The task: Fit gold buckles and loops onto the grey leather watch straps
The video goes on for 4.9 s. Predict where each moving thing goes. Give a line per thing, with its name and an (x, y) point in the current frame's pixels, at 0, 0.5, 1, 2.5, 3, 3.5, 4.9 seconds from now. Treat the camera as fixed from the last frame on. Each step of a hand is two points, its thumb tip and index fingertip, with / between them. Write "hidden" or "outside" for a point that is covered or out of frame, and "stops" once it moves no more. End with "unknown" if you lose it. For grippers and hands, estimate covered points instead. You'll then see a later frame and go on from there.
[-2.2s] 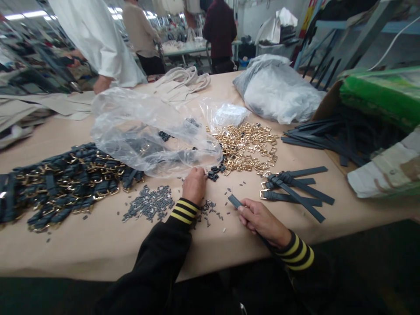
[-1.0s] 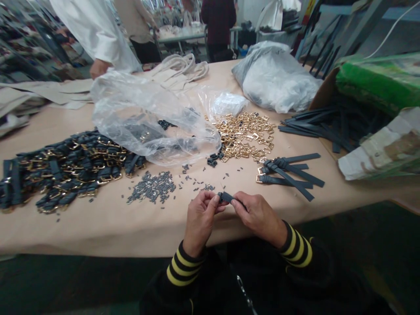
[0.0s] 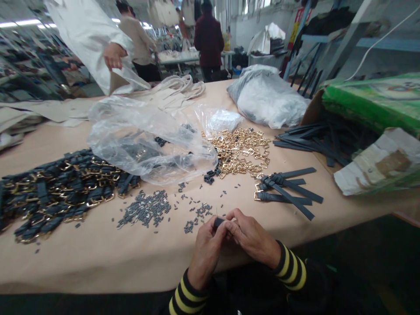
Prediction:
grey leather watch strap: (233, 231) (250, 204) (252, 205) (238, 220) (235, 230) (234, 234) (234, 230)
gold buckle: hidden hidden (220, 172) (223, 216) (217, 219) (217, 223) (228, 228)
left hand: (229, 221)/(229, 232) (226, 189)/(227, 190) (223, 175)/(225, 178) (223, 216)/(222, 213) (217, 220)/(217, 215) (217, 220)/(214, 217) (228, 229)/(228, 229)
right hand: (226, 223)/(226, 224) (242, 200)/(243, 205) (245, 197)/(246, 200) (225, 223)/(224, 228) (231, 226)/(228, 227) (236, 236)/(232, 234) (232, 229)/(232, 232)

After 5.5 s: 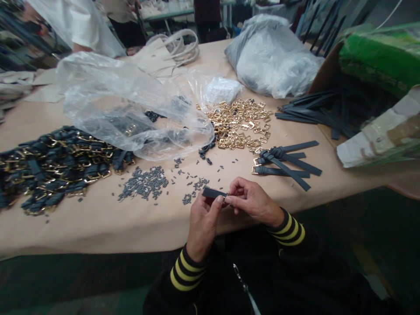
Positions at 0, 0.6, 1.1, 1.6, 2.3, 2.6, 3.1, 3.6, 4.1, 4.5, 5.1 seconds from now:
grey leather watch strap: (227, 199) (231, 204) (226, 210) (233, 204) (222, 188) (219, 187) (218, 176) (223, 179) (222, 182) stops
gold buckle: (225, 200) (222, 208) (214, 211) (212, 202) (196, 196) (196, 194) (196, 194) (201, 198) (204, 201) stops
small grey leather loop: hidden hidden hidden hidden (202, 156) (204, 169) (213, 189) (226, 189) (222, 190) stops
left hand: (223, 197)/(221, 194) (220, 205)/(221, 199) (214, 211)/(217, 214) (221, 200)/(214, 207) (207, 191)/(205, 199) (205, 190)/(204, 197) (207, 188)/(204, 193) (211, 191)/(208, 195) (214, 197)/(212, 200) stops
right hand: (225, 201)/(232, 196) (227, 206)/(231, 202) (229, 212)/(228, 205) (224, 211)/(228, 215) (205, 163)/(207, 161) (206, 171)/(207, 171) (216, 190)/(215, 193) (229, 191)/(225, 190) (220, 192)/(229, 193) (219, 195)/(227, 196) (223, 193)/(225, 190)

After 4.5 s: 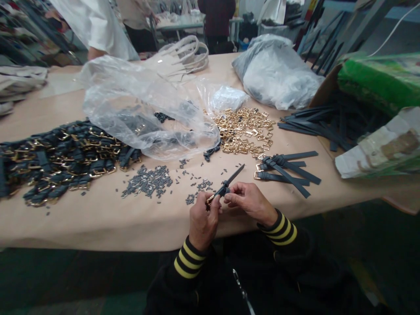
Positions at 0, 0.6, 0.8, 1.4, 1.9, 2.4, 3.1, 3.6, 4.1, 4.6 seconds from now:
grey leather watch strap: (227, 184) (228, 184) (232, 187) (232, 185) (232, 196) (234, 190) (231, 188) (236, 192) (232, 187) (235, 197)
gold buckle: (210, 201) (211, 199) (211, 199) (211, 199) (213, 203) (213, 204) (216, 204) (217, 207) (218, 210) (219, 213)
small grey leather loop: (224, 192) (225, 192) (224, 194) (224, 195) (227, 197) (228, 199) (231, 199) (230, 196) (230, 199) (225, 209)
left hand: (219, 199)/(216, 201) (220, 196)/(218, 203) (220, 197)/(217, 203) (219, 197)/(219, 193) (222, 199)/(220, 201) (225, 199)/(223, 201) (228, 200)/(223, 203) (228, 200)/(226, 206) (224, 199)/(225, 201) (234, 217)/(227, 203)
right hand: (224, 196)/(231, 198) (228, 195)/(229, 192) (228, 195)/(228, 193) (227, 199)/(229, 196) (231, 199)/(232, 200) (231, 201)/(232, 203) (232, 199)/(232, 200) (231, 199)/(230, 201) (230, 204)/(233, 202) (227, 209)/(231, 213)

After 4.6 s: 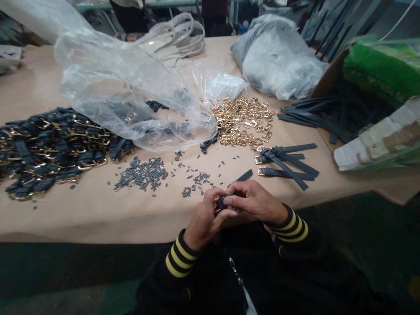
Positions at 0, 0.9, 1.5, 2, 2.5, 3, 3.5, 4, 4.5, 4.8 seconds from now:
grey leather watch strap: (232, 190) (235, 198) (235, 202) (235, 202) (236, 202) (237, 203) (237, 203) (250, 199) (291, 150) (298, 145)
gold buckle: (216, 206) (206, 208) (206, 206) (209, 205) (211, 202) (212, 204) hidden hidden (268, 151) (274, 141)
left hand: (231, 210)/(224, 195) (219, 209)/(218, 202) (221, 202)/(217, 205) (226, 202)/(220, 205) (227, 199)/(222, 203) (230, 203)/(226, 206) (227, 201)/(226, 207) (238, 194)/(238, 187) (237, 180)/(238, 176) (238, 181)/(238, 175)
right hand: (224, 202)/(228, 206) (225, 207)/(230, 210) (235, 207)/(243, 213) (234, 204)/(241, 213) (234, 205)/(241, 210) (236, 207)/(241, 212) (234, 207)/(242, 212) (243, 198)/(250, 205) (290, 152)/(284, 150) (294, 121)/(293, 123)

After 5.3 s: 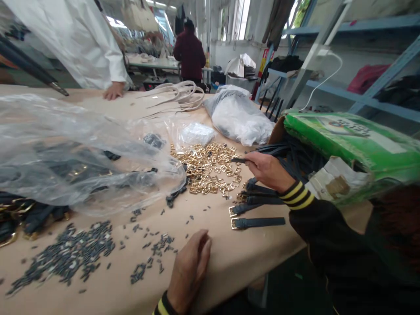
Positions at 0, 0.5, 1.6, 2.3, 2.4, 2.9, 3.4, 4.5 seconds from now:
grey leather watch strap: (253, 163) (204, 280) (199, 287) (206, 266) (207, 259) (208, 261) (210, 264) (217, 285)
small grey leather loop: hidden hidden hidden hidden hidden (166, 200) (188, 245) (183, 277)
left hand: (210, 243)/(210, 235) (179, 260)/(181, 272) (178, 288)/(182, 288) (177, 243)/(180, 247) (170, 225)/(174, 228) (164, 206)/(168, 203) (187, 261)/(190, 263) (187, 274)/(185, 270)
right hand: (248, 164)/(242, 161) (200, 282)/(200, 284) (185, 275)/(184, 274) (188, 253)/(194, 262) (190, 245)/(196, 252) (194, 244)/(197, 250) (189, 249)/(193, 249) (201, 271)/(205, 286)

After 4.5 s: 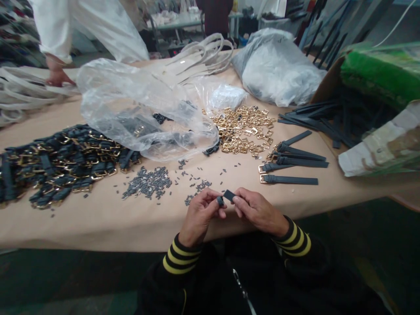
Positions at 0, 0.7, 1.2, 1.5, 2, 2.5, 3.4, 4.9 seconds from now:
grey leather watch strap: (246, 209) (244, 209) (240, 198) (247, 182) (257, 177) (257, 179) (244, 188) (235, 210)
gold buckle: hidden hidden hidden hidden hidden hidden (211, 180) (216, 197)
small grey leather loop: (220, 201) (226, 198) (224, 189) hidden hidden hidden hidden hidden
handful of gold buckles: hidden hidden (233, 140) (233, 140) (233, 144) (211, 167) stops
left hand: (223, 199)/(221, 198) (225, 198)/(226, 197) (227, 187)/(227, 191) (225, 156)/(230, 158) (240, 156)/(244, 148) (189, 172)/(192, 169) (213, 178)/(215, 182) (220, 196)/(219, 196)
right hand: (233, 199)/(236, 209) (230, 200)/(229, 207) (229, 193)/(233, 202) (243, 176)/(242, 186) (257, 170)/(252, 175) (256, 172)/(252, 176) (235, 186)/(233, 185) (235, 209)/(226, 209)

